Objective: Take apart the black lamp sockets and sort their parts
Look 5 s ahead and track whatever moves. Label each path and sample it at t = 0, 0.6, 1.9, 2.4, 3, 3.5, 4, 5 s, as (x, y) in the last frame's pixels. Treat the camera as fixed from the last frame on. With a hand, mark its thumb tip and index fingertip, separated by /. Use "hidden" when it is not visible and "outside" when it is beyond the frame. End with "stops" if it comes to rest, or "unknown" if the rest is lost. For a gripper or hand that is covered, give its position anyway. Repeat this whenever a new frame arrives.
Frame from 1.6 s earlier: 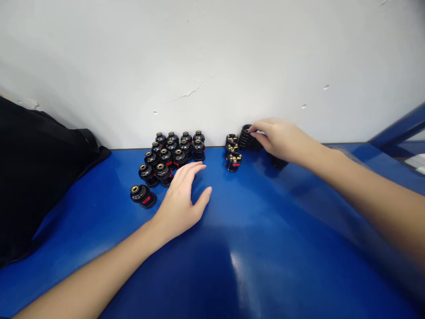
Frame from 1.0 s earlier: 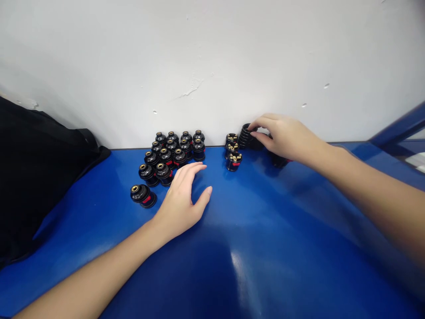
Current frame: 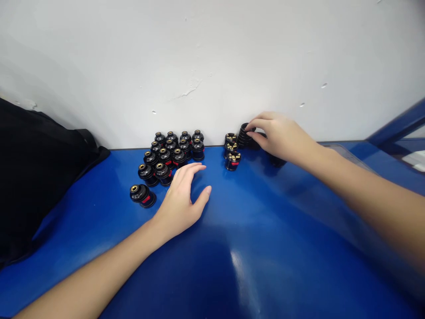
black lamp socket body with red switch: (198, 151) (198, 151) (197, 152) (210, 167) (218, 188) stops
black domed socket cap: (197, 143) (197, 143) (197, 144) (210, 160) (220, 182) (208, 185) (206, 189) (205, 188)
black threaded socket ring: (199, 157) (199, 157) (197, 158) (210, 173) (216, 194) (231, 188) (228, 190) (227, 188)
left hand: (208, 187)/(207, 169) (208, 187)/(207, 169) (203, 185)/(199, 164) (201, 184)/(198, 163) (199, 186)/(200, 164) (214, 197)/(214, 180) (216, 195)/(216, 189) (217, 194)/(216, 186)
right hand: (249, 132)/(243, 136) (251, 131)/(244, 134) (211, 150)/(194, 143) (219, 161)/(207, 160) (218, 196)/(216, 181) (223, 193)/(220, 180) (222, 195)/(224, 191) (224, 191)/(221, 178)

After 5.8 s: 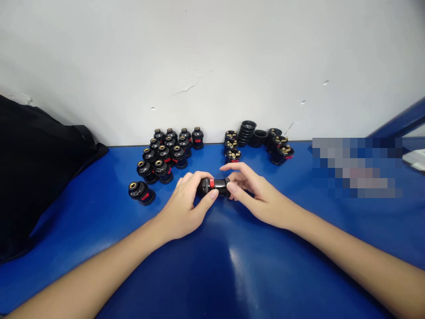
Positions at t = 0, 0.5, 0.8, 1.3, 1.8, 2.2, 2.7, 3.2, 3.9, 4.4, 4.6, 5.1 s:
left hand: (216, 190)/(216, 185) (216, 190)/(215, 184) (216, 190)/(215, 184) (215, 190)/(215, 183) (215, 190)/(214, 182) (215, 190)/(214, 183) (214, 190)/(214, 182) (215, 189)/(214, 183) (211, 184)/(211, 183) (212, 185)/(212, 183) (211, 182)/(211, 188) (213, 187)/(213, 179)
right hand: (223, 187)/(219, 173) (225, 192)/(218, 172) (226, 189)/(219, 173) (225, 189)/(218, 175) (223, 198)/(218, 174) (223, 191)/(219, 180) (223, 197)/(222, 175) (223, 180)/(222, 186) (227, 197)/(224, 180) (225, 194)/(222, 176) (229, 194)/(224, 185) (225, 180)/(222, 180)

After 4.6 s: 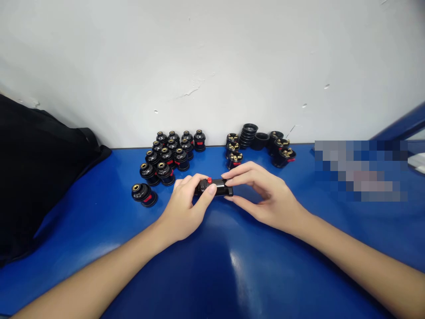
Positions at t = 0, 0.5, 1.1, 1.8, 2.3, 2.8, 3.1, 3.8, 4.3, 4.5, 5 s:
black lamp socket body with red switch: (217, 186) (218, 186) (220, 188) (216, 184) (217, 183) (217, 183) (218, 183) (222, 192) (224, 190) (225, 187) (228, 190)
black threaded socket ring: (229, 188) (230, 187) (233, 187) (270, 140) (264, 131) (263, 134) stops
left hand: (214, 185)/(214, 191) (216, 190)/(216, 182) (217, 191)/(218, 184) (212, 184)/(211, 184) (213, 184)/(212, 183) (213, 184)/(212, 184) (215, 185)/(211, 178) (217, 191)/(215, 191) (219, 190)/(215, 186) (214, 183)/(213, 187) (219, 189)/(213, 181)
right hand: (232, 197)/(227, 188) (229, 183)/(225, 183) (228, 199)/(223, 178) (267, 150)/(269, 148) (266, 136)/(264, 136) (261, 137)/(263, 139) (269, 127)/(275, 131) (221, 189)/(215, 194) (224, 189)/(222, 186) (225, 195)/(224, 182) (228, 203)/(238, 198)

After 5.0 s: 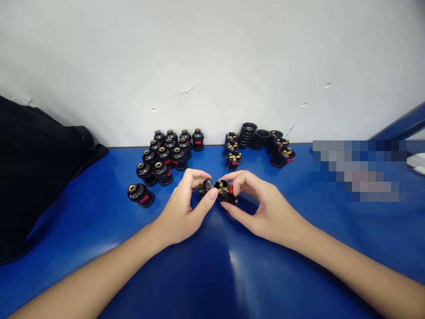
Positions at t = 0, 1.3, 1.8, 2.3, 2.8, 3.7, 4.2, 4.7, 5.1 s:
black lamp socket body with red switch: (226, 191) (250, 172) (248, 157) (246, 151) stops
black domed socket cap: (207, 188) (211, 185) (211, 185) (211, 185) (213, 186) (246, 120) stops
left hand: (216, 190)/(210, 181) (217, 190)/(207, 182) (216, 190)/(206, 182) (216, 191)/(206, 182) (218, 193)/(207, 178) (216, 197)/(211, 169) stops
right hand: (225, 204)/(235, 199) (260, 176)/(255, 173) (257, 169)/(246, 156) (253, 168)/(245, 148) (253, 167)/(244, 147) (255, 131)/(246, 133) (255, 129)/(246, 131) (251, 129)/(244, 132) (255, 128)/(246, 127)

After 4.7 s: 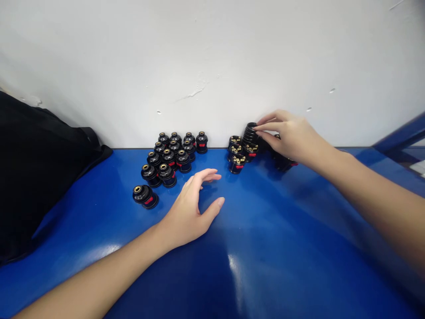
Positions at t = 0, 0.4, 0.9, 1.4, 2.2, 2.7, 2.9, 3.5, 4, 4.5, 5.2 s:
black lamp socket with red switch: (202, 143) (202, 143) (202, 143) (205, 151) (226, 195) (229, 194) (227, 194) (224, 195) stops
black threaded socket ring: (202, 151) (202, 151) (202, 151) (205, 158) (223, 203) (244, 198) (240, 193) (238, 196) (236, 196) stops
left hand: (222, 200)/(218, 173) (221, 200)/(218, 173) (208, 188)/(206, 170) (205, 188)/(205, 171) (203, 188)/(207, 171) (225, 203)/(226, 183) (225, 205)/(222, 187) (225, 201)/(225, 194) (224, 200)/(225, 191) stops
right hand: (257, 133)/(250, 135) (260, 132)/(252, 131) (226, 143)/(211, 141) (212, 146)/(201, 147) (224, 211)/(223, 187) (233, 205)/(219, 186) (232, 199)/(231, 190) (228, 207)/(228, 183) (234, 193)/(225, 189) (232, 201)/(226, 179) (231, 202)/(225, 181)

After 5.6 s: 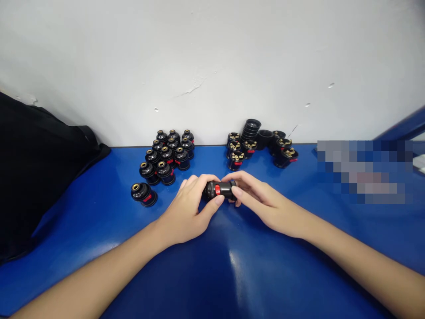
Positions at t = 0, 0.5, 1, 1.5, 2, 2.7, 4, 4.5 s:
black threaded socket ring: (234, 189) (234, 188) (235, 189) (234, 187) (234, 190) (235, 187) (236, 186) (281, 127)
left hand: (221, 196)/(221, 187) (220, 195)/(221, 187) (221, 195)/(221, 187) (220, 195)/(220, 187) (219, 191)/(218, 186) (221, 194)/(221, 186) (216, 187)/(215, 183) (216, 188)/(214, 187)
right hand: (231, 193)/(223, 185) (231, 194)/(222, 183) (228, 198)/(223, 181) (228, 195)/(226, 182) (230, 204)/(227, 181) (228, 197)/(223, 176) (235, 199)/(228, 178) (278, 136)/(279, 133)

